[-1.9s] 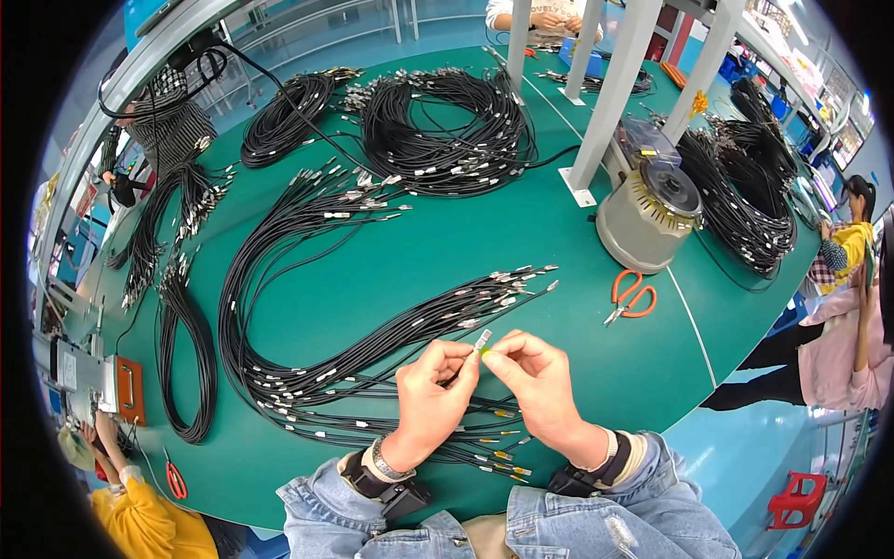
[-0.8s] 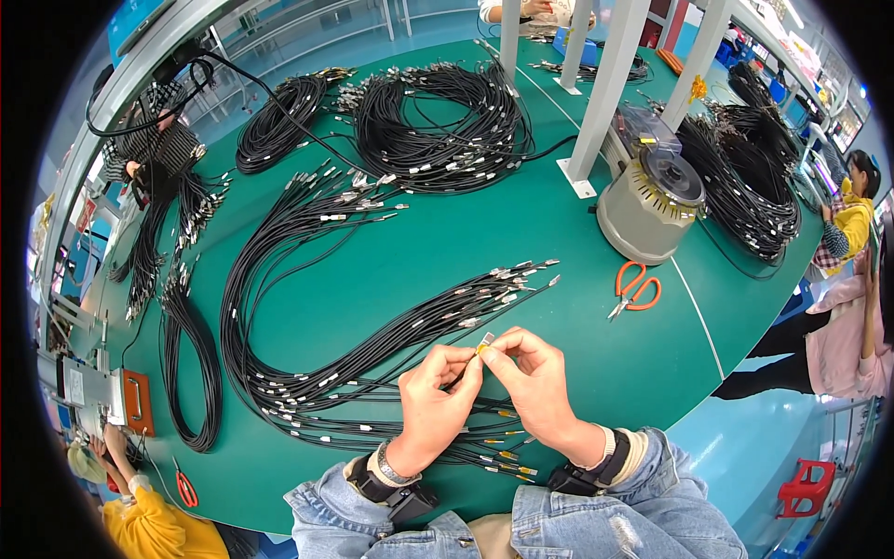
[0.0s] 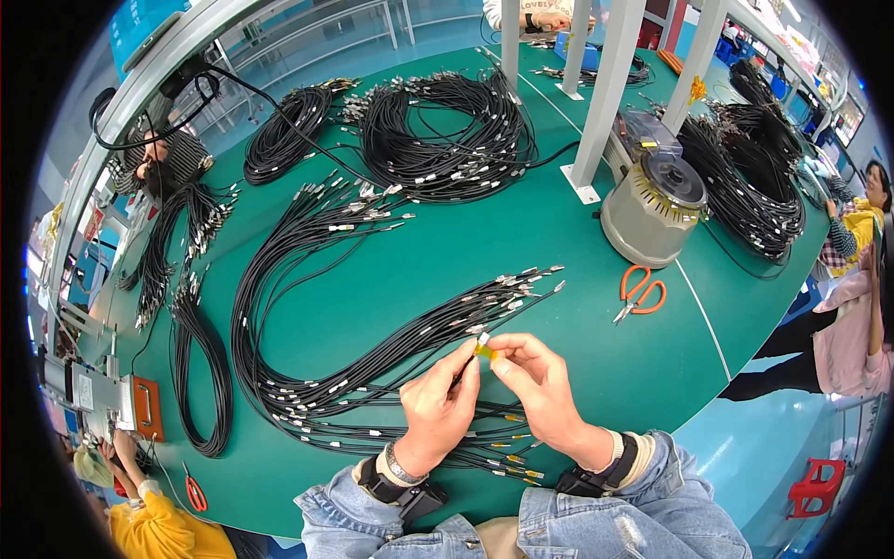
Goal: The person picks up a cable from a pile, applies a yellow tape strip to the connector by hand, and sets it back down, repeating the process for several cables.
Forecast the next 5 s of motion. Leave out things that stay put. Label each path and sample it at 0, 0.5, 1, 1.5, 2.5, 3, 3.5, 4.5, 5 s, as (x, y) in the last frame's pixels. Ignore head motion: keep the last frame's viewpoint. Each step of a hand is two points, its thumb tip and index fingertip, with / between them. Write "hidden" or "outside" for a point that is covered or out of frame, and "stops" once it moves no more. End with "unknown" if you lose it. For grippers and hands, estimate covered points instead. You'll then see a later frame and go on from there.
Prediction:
black cable with metal connector: (475, 352) (478, 358) (482, 359) (483, 359) (497, 374) (515, 392) (525, 402) stops
black cable with metal connector: hidden hidden hidden hidden hidden hidden (536, 335) (521, 392) (520, 387)
yellow tape strip: (486, 352) (484, 354) (486, 355) (488, 355) (500, 373) (527, 389) (537, 398) stops
left hand: (474, 362)/(471, 341) (476, 364)/(472, 359) (477, 364)/(478, 367) (476, 364)/(479, 373) (496, 370)/(505, 391) (484, 362)/(479, 354) (464, 369)/(457, 368) (516, 398)/(513, 397) (513, 396)/(513, 394)
right hand: (495, 360)/(491, 356) (495, 361)/(493, 364) (494, 359)/(490, 362) (493, 362)/(491, 363) (508, 371)/(496, 368) (537, 382)/(532, 377) (595, 305)/(587, 302) (721, 220)/(713, 220) (708, 205)/(706, 213)

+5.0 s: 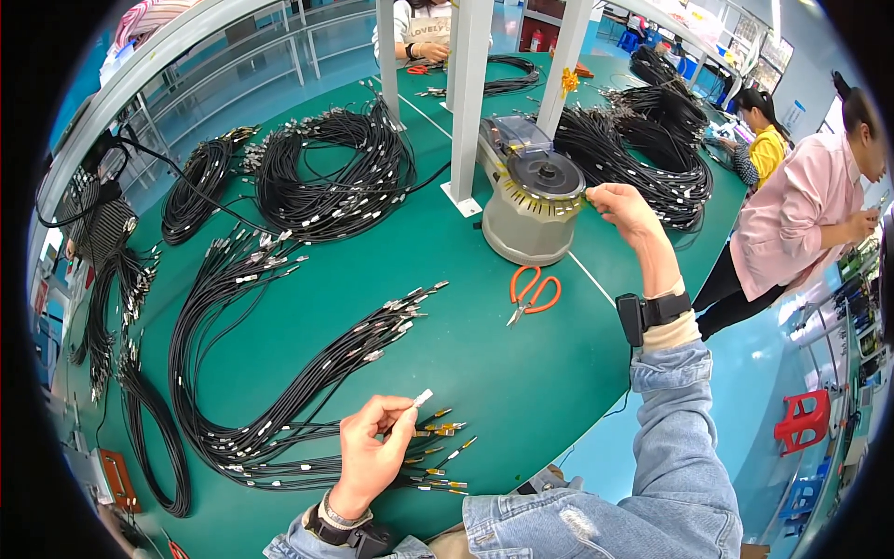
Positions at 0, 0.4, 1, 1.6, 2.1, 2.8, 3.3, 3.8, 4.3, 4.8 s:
black cable with metal connector: (415, 404) (412, 393) (424, 401) (425, 399) (432, 395) (413, 399) (414, 398) (417, 400) (418, 406) (424, 405)
yellow tape strip: (585, 197) (535, 263) (425, 403) (424, 401) (421, 400) (417, 400) (414, 398) (416, 400) (418, 405) (424, 405)
left hand: (410, 413)/(409, 411) (411, 403)/(405, 399) (418, 410)/(414, 404) (420, 411)/(415, 408) (418, 411)/(419, 399) (411, 408)/(401, 396) (408, 407)/(406, 403) (405, 408)/(410, 411) (402, 407)/(423, 424) (411, 406)/(430, 429)
right hand: (590, 192)/(590, 200) (539, 266)/(538, 275) (430, 408)/(432, 408) (429, 406)/(434, 406) (429, 404)/(433, 407) (426, 409)/(423, 407) (423, 404)/(422, 405) (423, 408)/(423, 403) (422, 409)/(419, 403) (428, 398)/(418, 395)

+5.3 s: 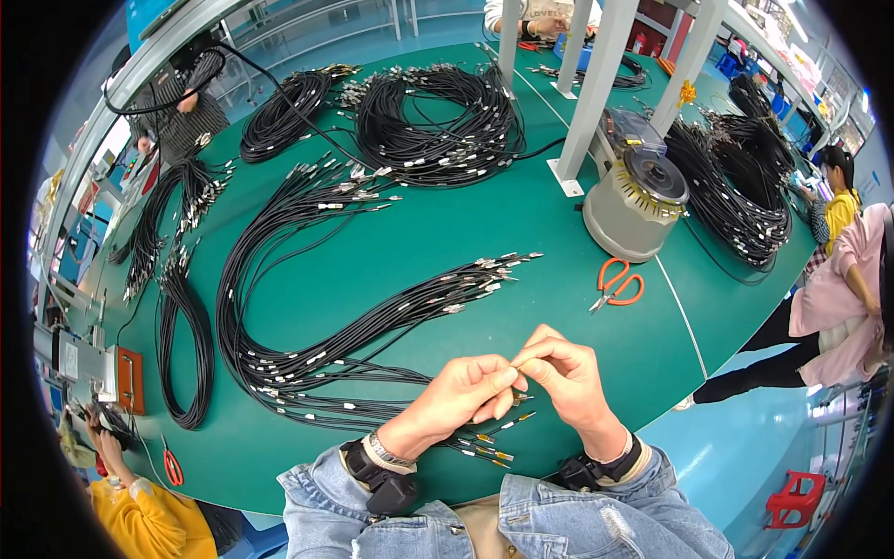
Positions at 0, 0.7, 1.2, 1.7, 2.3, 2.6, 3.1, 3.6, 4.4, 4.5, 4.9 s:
black cable with metal connector: (514, 368) (544, 362) (544, 362) (544, 362) (544, 362) (544, 362) (544, 362) hidden hidden hidden hidden
black cable with metal connector: hidden hidden (483, 326) (489, 342) (482, 346) (480, 341) (477, 335) (479, 335) stops
yellow tape strip: (517, 366) (560, 352) (560, 352) (560, 352) (560, 352) (560, 352) (560, 352) hidden hidden hidden hidden
yellow tape strip: hidden hidden hidden hidden hidden hidden (685, 207) (494, 340) (486, 335) stops
left hand: (512, 370)/(527, 388) (421, 332)/(419, 324) (437, 350)/(426, 349) (462, 361)/(455, 356) (478, 354)/(474, 353) unknown
right hand: (524, 367)/(515, 365) (566, 338)/(564, 332) (510, 317)/(501, 301) (519, 333)/(512, 328) (652, 237)/(643, 231) (688, 212)/(683, 212) (691, 204)/(688, 210) (503, 346)/(506, 347) (491, 342)/(493, 344) stops

